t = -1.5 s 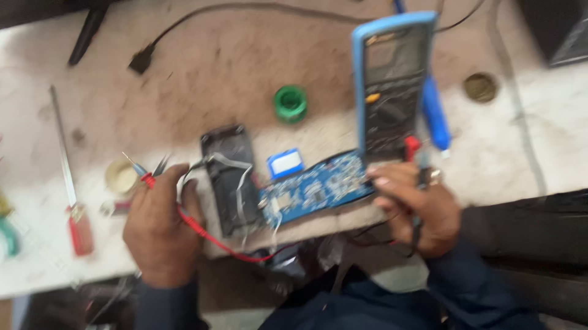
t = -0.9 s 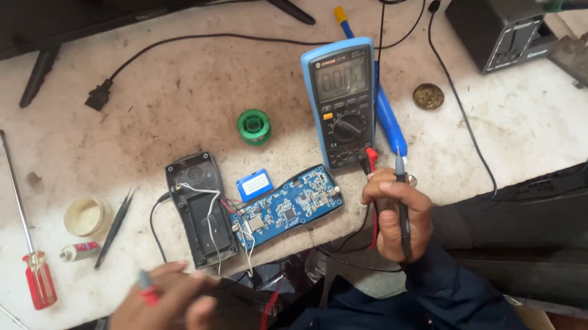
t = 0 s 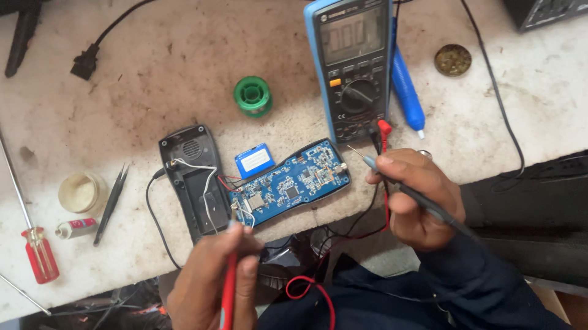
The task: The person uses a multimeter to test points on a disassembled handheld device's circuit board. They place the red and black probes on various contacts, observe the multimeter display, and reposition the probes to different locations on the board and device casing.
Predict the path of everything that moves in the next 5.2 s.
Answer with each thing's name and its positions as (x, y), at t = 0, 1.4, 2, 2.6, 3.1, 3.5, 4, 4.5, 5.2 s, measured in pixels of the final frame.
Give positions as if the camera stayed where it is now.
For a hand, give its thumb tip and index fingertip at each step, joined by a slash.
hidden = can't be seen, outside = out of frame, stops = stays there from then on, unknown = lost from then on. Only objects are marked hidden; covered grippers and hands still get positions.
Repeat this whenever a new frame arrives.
red multimeter probe: (230, 280) (231, 245) (215, 250) (208, 253) (213, 252) (216, 246) (209, 216) stops
black multimeter probe: (418, 196) (397, 177) (393, 178) (386, 178) stops
left hand: (251, 255)/(236, 226) (253, 227)/(237, 215) (234, 226)/(223, 219) (228, 222)/(216, 217) (231, 214)/(217, 207) (230, 205)/(221, 200) (233, 196)/(221, 190) stops
right hand: (386, 199)/(387, 168) (360, 168)/(364, 159) (357, 172)/(362, 162) (349, 170)/(357, 162) stops

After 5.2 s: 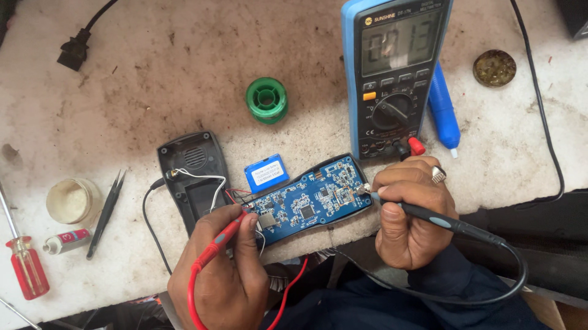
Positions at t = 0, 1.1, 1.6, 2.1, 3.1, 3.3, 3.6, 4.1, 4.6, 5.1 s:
red multimeter probe: (221, 239) (200, 283) (206, 277) (202, 275) (199, 287) (200, 288) (202, 285) (207, 291) (214, 286) (245, 301)
black multimeter probe: (430, 216) (436, 218) (434, 221) (433, 222) (437, 224) stops
left hand: (249, 214)/(237, 210) (228, 241)/(220, 235) (234, 236)/(225, 230) (232, 236)/(224, 232) (228, 245)/(218, 239) (231, 243)/(222, 238) (232, 247)/(225, 242) (235, 246)/(227, 242) (237, 246)/(232, 243) (269, 264)/(258, 256)

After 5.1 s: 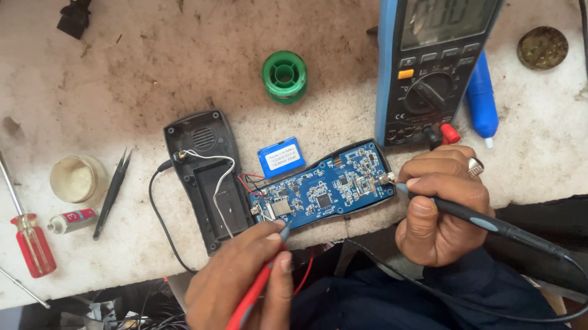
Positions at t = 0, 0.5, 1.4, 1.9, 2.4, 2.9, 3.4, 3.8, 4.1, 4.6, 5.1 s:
red multimeter probe: (257, 284) (263, 278) (275, 278) (292, 279) (291, 283) (265, 278) (272, 278) (278, 281) (277, 282) (273, 283) (278, 283)
black multimeter probe: (469, 215) (470, 217) (470, 220) (471, 221) (472, 222) (475, 223) stops
left hand: (282, 247)/(272, 239) (291, 238)/(283, 229) (299, 236)/(291, 226) (305, 241)/(297, 228) (306, 243)/(298, 230) (289, 238)/(281, 230) (298, 238)/(288, 230) stops

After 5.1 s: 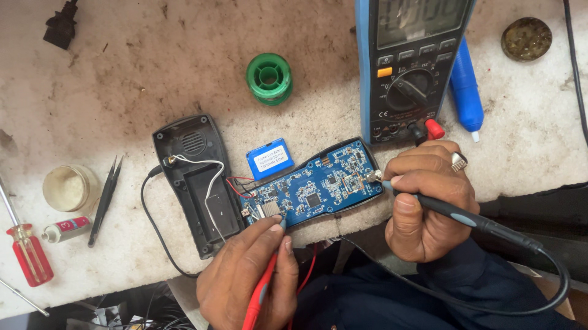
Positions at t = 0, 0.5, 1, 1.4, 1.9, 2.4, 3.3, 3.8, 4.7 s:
red multimeter probe: (266, 278) (230, 270) (234, 271) (235, 271) (240, 269) (240, 270) (240, 271) (241, 269) (228, 271)
left hand: (287, 237)/(275, 229) (259, 227)/(247, 220) (263, 226)/(252, 219) (264, 225)/(253, 218) (264, 223)/(254, 218) (265, 222)/(255, 217) (266, 222)/(255, 219) (265, 222)/(256, 219) (262, 225)/(249, 216)

